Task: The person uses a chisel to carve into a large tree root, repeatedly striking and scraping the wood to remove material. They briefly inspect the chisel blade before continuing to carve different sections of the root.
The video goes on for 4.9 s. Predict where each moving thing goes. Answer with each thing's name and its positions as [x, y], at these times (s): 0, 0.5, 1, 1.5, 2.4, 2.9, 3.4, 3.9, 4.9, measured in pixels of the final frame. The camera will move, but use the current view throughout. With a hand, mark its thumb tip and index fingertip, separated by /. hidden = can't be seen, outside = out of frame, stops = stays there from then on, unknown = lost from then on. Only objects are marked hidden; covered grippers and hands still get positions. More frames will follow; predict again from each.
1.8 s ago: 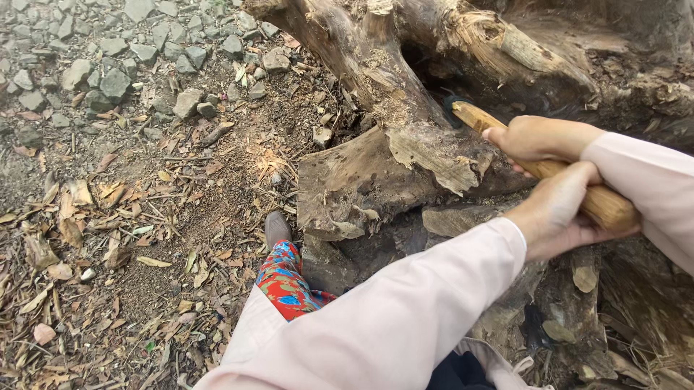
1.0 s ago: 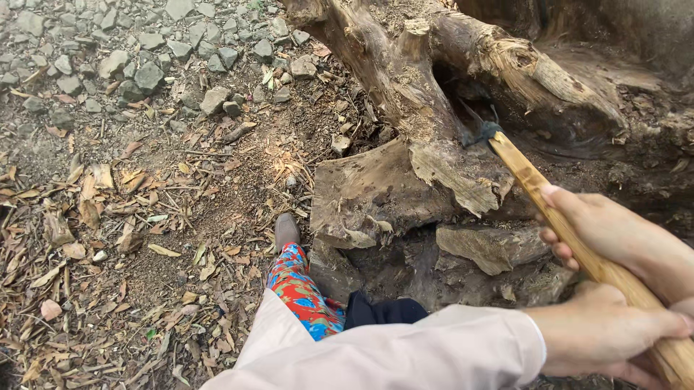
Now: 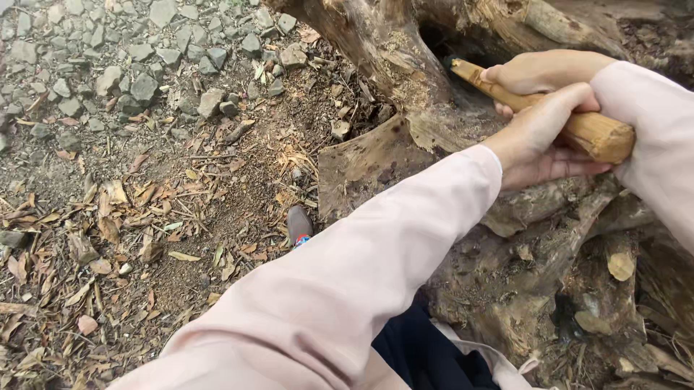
wooden-handled chisel: [515, 97] [500, 94] [539, 124] [565, 130] [547, 137] [598, 176] [518, 157] [469, 98] [518, 139]
left hand: [610, 107]/[621, 127] [596, 92]/[605, 114] [657, 138]/[646, 155] outside [650, 163]/[645, 200] outside/[674, 251] [609, 221]/[560, 213] [544, 120]/[522, 99] [607, 181]/[570, 188]
right hand: [469, 84]/[485, 124] [464, 67]/[470, 101] [511, 99]/[519, 134] [548, 106]/[539, 133] [530, 110]/[520, 134] [578, 142]/[561, 163] [521, 114]/[479, 107] [484, 72]/[447, 74] [563, 90]/[463, 108]

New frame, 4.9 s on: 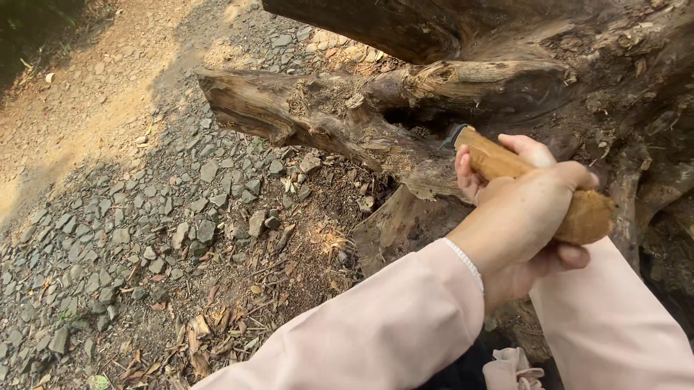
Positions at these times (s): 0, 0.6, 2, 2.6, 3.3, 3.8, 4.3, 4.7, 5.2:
wooden-handled chisel: [499, 165] [459, 179] [457, 184] [470, 185] [468, 168] [467, 140] [522, 172] [518, 143] [505, 95]
left hand: [580, 174]/[563, 189] [499, 193]/[480, 180] [490, 196]/[468, 181] [514, 209]/[514, 216] [520, 186]/[511, 184] [507, 131]/[511, 135] [585, 178]/[554, 212] [571, 136]/[572, 162] [569, 52]/[579, 87]
right hand: [517, 113]/[449, 155] [515, 149]/[427, 160] [452, 125]/[422, 143] [471, 158]/[448, 169] [465, 138]/[440, 150] [454, 108]/[424, 112] [502, 148]/[487, 164] [494, 121]/[485, 132] [476, 91]/[462, 108]

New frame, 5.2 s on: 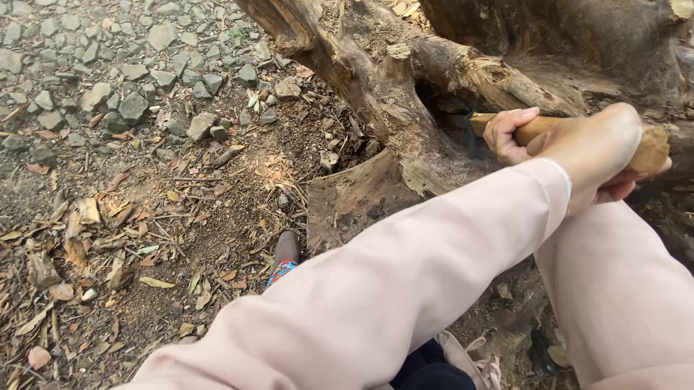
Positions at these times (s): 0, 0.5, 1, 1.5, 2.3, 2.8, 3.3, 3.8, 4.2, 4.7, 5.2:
wooden-handled chisel: [537, 129] [529, 205] [595, 242] [538, 217] [431, 145] [384, 174] [423, 168] [417, 205] [387, 226] [352, 216] [270, 152]
left hand: [625, 121]/[602, 156] [623, 254]/[571, 272] [510, 163]/[491, 137] [502, 88]/[507, 100] [530, 44]/[501, 87] [460, 126]/[429, 143] [460, 179]/[434, 151] [441, 186]/[424, 193] [415, 177]/[418, 210] [378, 161]/[382, 192] [281, 68]/[299, 100]
right hand: [510, 109]/[488, 119] [512, 180]/[502, 192] [655, 297]/[563, 262] [570, 220]/[498, 211] [497, 101]/[482, 106] [531, 171]/[524, 196] [523, 135]/[525, 130] [451, 148]/[453, 146] [469, 196]/[461, 169] [437, 223]/[429, 230] [475, 270]/[464, 274]

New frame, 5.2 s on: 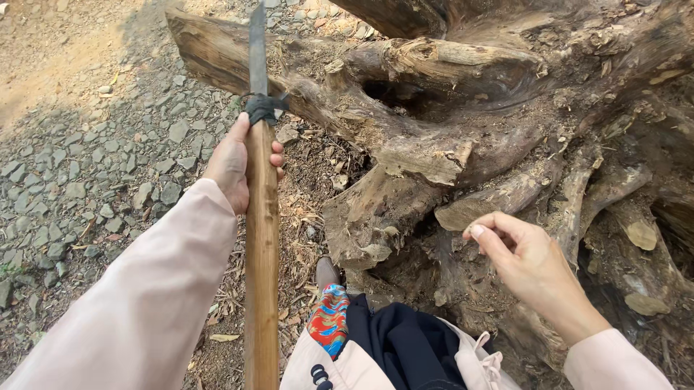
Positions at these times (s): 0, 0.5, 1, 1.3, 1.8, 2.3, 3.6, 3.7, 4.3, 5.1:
wooden-handled chisel: [261, 184] [347, 184] [347, 211] [362, 217] [385, 214] [387, 219] [382, 210] [382, 210] [382, 238] [506, 179]
left hand: [247, 116]/[271, 135] [361, 148]/[350, 157] [347, 156]/[354, 173] [365, 158]/[381, 182] [391, 151]/[409, 186] [393, 164]/[409, 178] [392, 173]/[392, 190] [395, 173]/[391, 193] [411, 156]/[419, 184] [495, 168]/[509, 199]
right hand: [467, 226]/[462, 234] [391, 118]/[377, 97] [373, 165]/[386, 175] [394, 167]/[401, 178] [424, 151]/[392, 159] [408, 167]/[388, 173] [407, 189]/[415, 179] [412, 190]/[416, 178] [383, 243]/[362, 259] [481, 157]/[480, 149]

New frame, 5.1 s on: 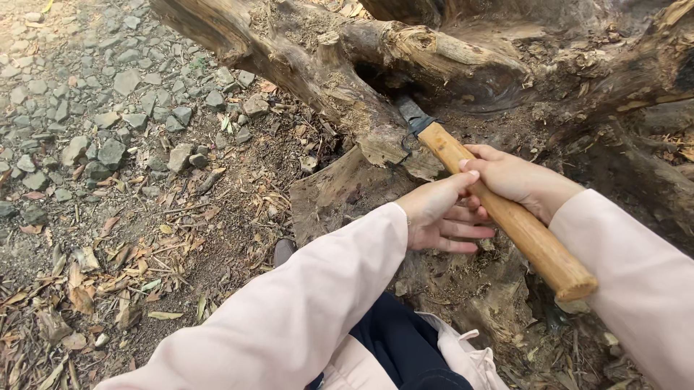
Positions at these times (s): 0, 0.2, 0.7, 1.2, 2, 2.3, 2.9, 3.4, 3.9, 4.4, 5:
wooden-handled chisel: [477, 182] [492, 162] [499, 167] [477, 155] [453, 136] [488, 142] [455, 127] [509, 134] [499, 136] [507, 132] [467, 123]
left hand: [473, 170]/[480, 202] [517, 170]/[533, 201] [586, 184]/[597, 183] [545, 176]/[552, 187] [502, 135]/[515, 152] [562, 144]/[571, 164] [505, 118]/[517, 130] [619, 156]/[665, 159] [600, 168]/[639, 163] [660, 136]/[676, 144] [577, 118]/[590, 127]
right hand: [459, 157]/[456, 150] [465, 149]/[465, 136] [467, 139]/[459, 153] [444, 131]/[445, 128] [422, 116]/[425, 130] [454, 119]/[447, 123] [417, 109]/[417, 122] [497, 129]/[488, 136] [482, 137]/[477, 151] [480, 127]/[473, 118] [441, 117]/[440, 112]

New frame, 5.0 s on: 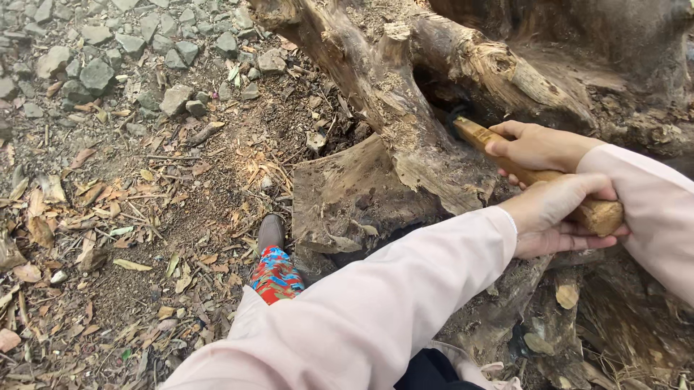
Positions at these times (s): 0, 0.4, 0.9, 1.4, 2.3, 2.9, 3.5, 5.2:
wooden-handled chisel: [510, 160] [513, 171] [518, 198] [517, 188] [517, 178] [501, 279] [489, 217] [493, 133]
left hand: [634, 194]/[639, 203] [631, 216]/[637, 218] [615, 272]/[618, 279] [610, 237]/[616, 242] [622, 233]/[621, 239] outside [559, 260]/[566, 289] [588, 186]/[580, 170]
right hand: [485, 146]/[482, 137] [489, 158]/[492, 142] [497, 182]/[501, 165] [484, 159]/[485, 144] [488, 153]/[487, 138] [503, 268]/[484, 273] [473, 165]/[446, 175] unknown

